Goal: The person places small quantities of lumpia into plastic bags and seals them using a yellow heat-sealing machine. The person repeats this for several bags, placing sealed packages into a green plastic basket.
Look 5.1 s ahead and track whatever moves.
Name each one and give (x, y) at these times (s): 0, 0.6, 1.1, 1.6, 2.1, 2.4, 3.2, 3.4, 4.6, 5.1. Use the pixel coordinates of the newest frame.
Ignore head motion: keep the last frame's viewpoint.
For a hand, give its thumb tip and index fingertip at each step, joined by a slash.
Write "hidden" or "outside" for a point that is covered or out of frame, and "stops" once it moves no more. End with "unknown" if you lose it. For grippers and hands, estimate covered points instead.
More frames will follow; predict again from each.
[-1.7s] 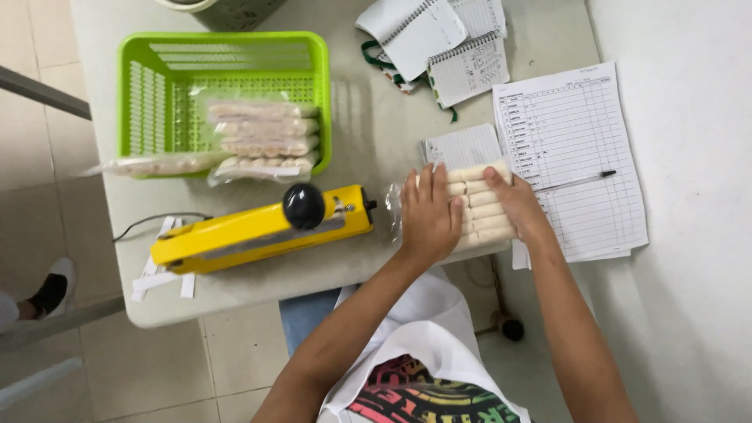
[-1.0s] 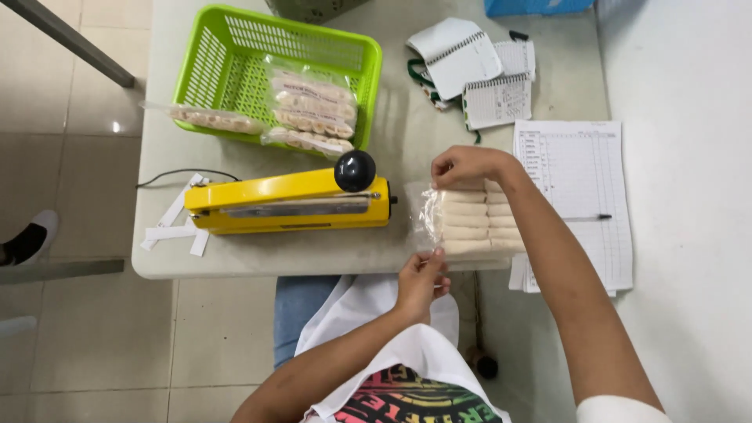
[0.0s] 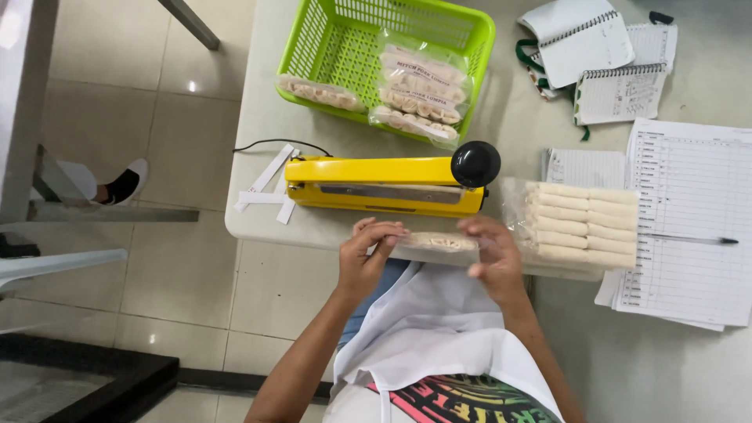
clear plastic bag of lumpia: (435, 243) (437, 250) (440, 252) (395, 232) (396, 231) (397, 233) (396, 232) (394, 233) (408, 238) (411, 236)
left hand: (398, 239)/(402, 236) (416, 246)/(426, 235) (419, 284)/(424, 242) (380, 242)/(376, 211) (379, 241)/(378, 217) (380, 239)/(375, 213) (380, 238)/(381, 215) (386, 235)/(387, 215) (244, 207)/(246, 198) (247, 191)/(232, 186)
right hand: (467, 263)/(469, 229) (472, 248)/(442, 241) (475, 220)/(468, 221) (434, 175)/(438, 175) (523, 81)/(508, 107) (457, 145)/(469, 174) (479, 154)/(474, 179) (482, 152)/(475, 175) (441, 248)/(442, 245) (446, 244)/(444, 240)

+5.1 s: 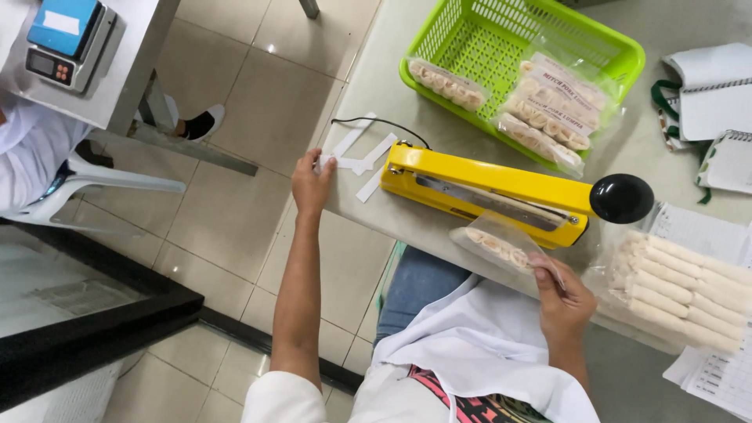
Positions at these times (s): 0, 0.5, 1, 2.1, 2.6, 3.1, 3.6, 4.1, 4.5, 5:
clear plastic bag of lumpia: (498, 248) (500, 249) (499, 252) (509, 265) (513, 266) (520, 271) (510, 264) (512, 263) (516, 260) (505, 254)
white paper label strip: (347, 163) (346, 161) (346, 176) (528, 258) (547, 271) hidden hidden hidden (521, 258) (506, 246)
left hand: (334, 160)/(320, 151) (327, 170)/(326, 170) (330, 195)/(323, 184) (507, 243)/(513, 246) (526, 251)/(533, 254) (522, 265)/(530, 266) (513, 261)/(513, 257) (503, 251)/(502, 250) (500, 256)/(503, 249) (486, 260)/(493, 214)
right hand: (535, 266)/(534, 261) (536, 268)/(534, 263) (534, 270)/(532, 265) (520, 281)/(519, 266) (517, 280)/(521, 263) (520, 275)/(520, 262) (526, 272)/(525, 258) (540, 269)/(532, 261) (549, 270)/(534, 262) (554, 271)/(536, 263)

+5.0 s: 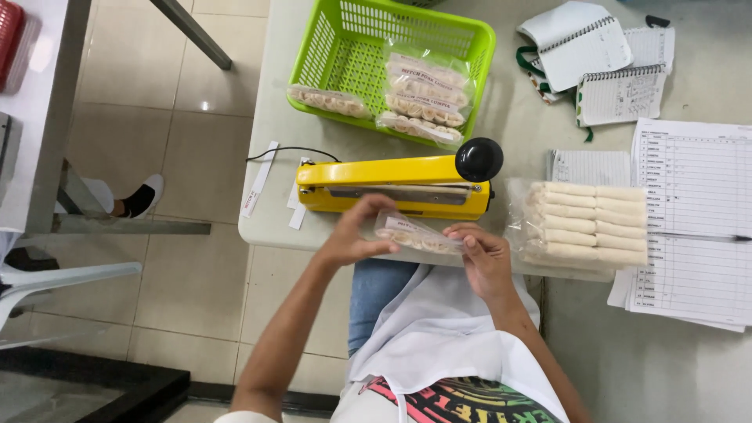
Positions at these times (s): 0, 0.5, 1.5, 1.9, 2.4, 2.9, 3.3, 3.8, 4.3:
clear plastic bag of lumpia: (419, 236) (423, 242) (420, 238) (413, 243) (407, 249) (408, 251) (406, 246) (407, 241) (428, 247)
white paper label strip: (416, 229) (423, 237) (418, 233) (411, 195) (407, 196) (409, 198) (408, 193) (409, 195) (429, 229)
left hand: (401, 247)/(395, 203) (408, 243)/(409, 232) (412, 257)/(416, 221) (407, 240)/(406, 240) (400, 236)/(400, 233) (403, 236)/(401, 232) (404, 234)/(402, 231) (406, 233)/(400, 227) (416, 267)/(419, 244)
right hand: (468, 238)/(453, 236) (462, 248)/(450, 244) (469, 239)/(456, 235) (455, 184)/(455, 186) (450, 125)/(465, 134) (465, 154)/(472, 175) (469, 155)/(475, 175) (473, 147)/(475, 171) (460, 224)/(454, 221)

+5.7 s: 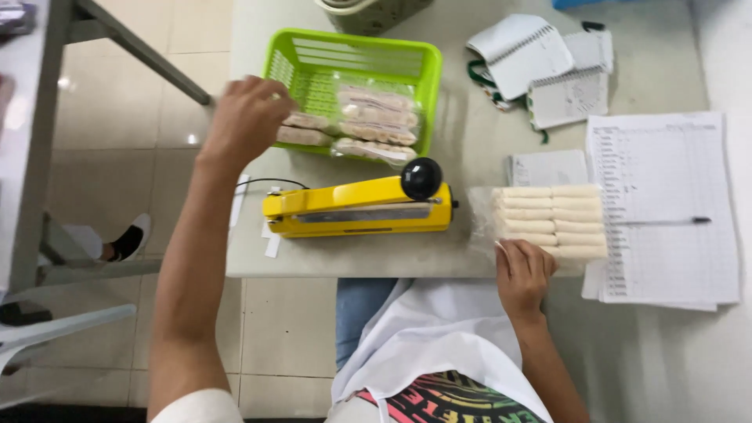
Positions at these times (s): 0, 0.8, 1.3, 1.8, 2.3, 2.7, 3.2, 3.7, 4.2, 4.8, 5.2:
clear plastic bag of lumpia: (546, 221) (545, 224) (565, 223) (550, 214) (545, 223) (539, 228) (485, 260) (396, 260) (389, 271) (394, 266) (414, 290)
left hand: (289, 108)/(294, 108) (488, 253)/(479, 254) (569, 217)/(566, 190) (563, 213)/(554, 182) (506, 245)/(501, 223) (493, 250)/(495, 262) (436, 257)/(439, 249) (372, 262)/(369, 251) (384, 271)/(391, 253) (377, 256)/(382, 256) (409, 308)/(409, 267)
right hand: (497, 246)/(499, 242) (567, 215)/(573, 201) (584, 189)/(590, 169) (567, 197)/(561, 188) (552, 186)/(551, 174) (494, 192)/(496, 191) (531, 247)/(532, 246) (422, 270)/(423, 238) (424, 264)/(411, 257) (420, 259)/(408, 252) (440, 238)/(440, 239)

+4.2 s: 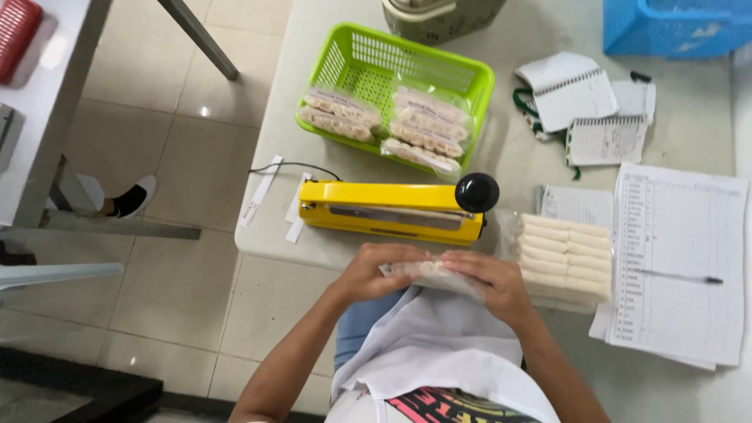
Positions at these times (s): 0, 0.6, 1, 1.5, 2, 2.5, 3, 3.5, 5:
clear plastic bag of lumpia: (430, 274) (431, 271) (441, 298) (397, 261) (398, 251) (396, 254) (395, 254) (400, 257) (411, 253)
left hand: (419, 273)/(428, 257) (410, 257)/(415, 258) (431, 314)/(433, 274) (387, 266)/(378, 233) (386, 259)/(379, 227) (385, 258)/(376, 228) (387, 248)/(382, 232) (395, 266)/(395, 236) (248, 222)/(247, 217)
right hand: (457, 273)/(444, 264) (452, 268)/(441, 259) (470, 251)/(469, 252) (450, 191)/(454, 191) (442, 161)/(456, 180) (462, 173)/(465, 199) (470, 177)/(468, 202) (477, 213)/(500, 197) (441, 259)/(437, 257)

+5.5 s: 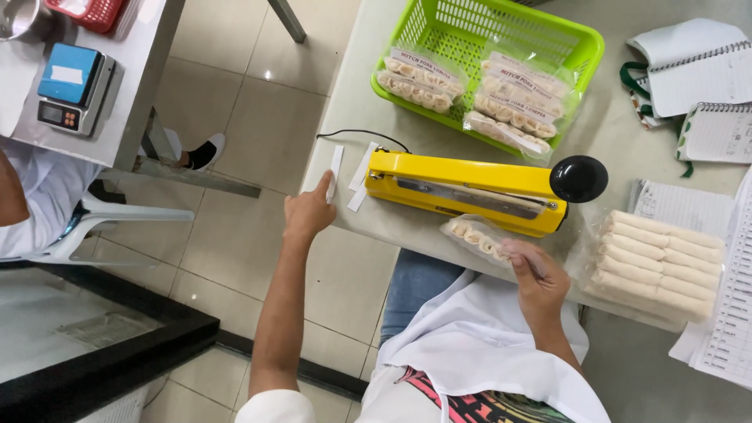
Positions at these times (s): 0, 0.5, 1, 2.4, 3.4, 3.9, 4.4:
clear plastic bag of lumpia: (483, 241) (483, 243) (485, 238) (484, 246) (485, 268) (505, 244) (487, 232)
white paper label strip: (323, 172) (322, 185) (321, 201) (421, 213) hidden hidden (469, 223)
left hand: (329, 208)/(330, 175) (318, 208)/(329, 173) (301, 219)/(312, 170) (407, 223)/(405, 220) (403, 221)/(398, 217) (397, 214)/(400, 208) (449, 220)/(447, 218)
right hand: (512, 253)/(508, 248) (513, 255)/(508, 251) (517, 250)/(512, 246) (515, 265)/(511, 258) (514, 303)/(504, 286) (541, 263)/(543, 258) (519, 251)/(514, 241)

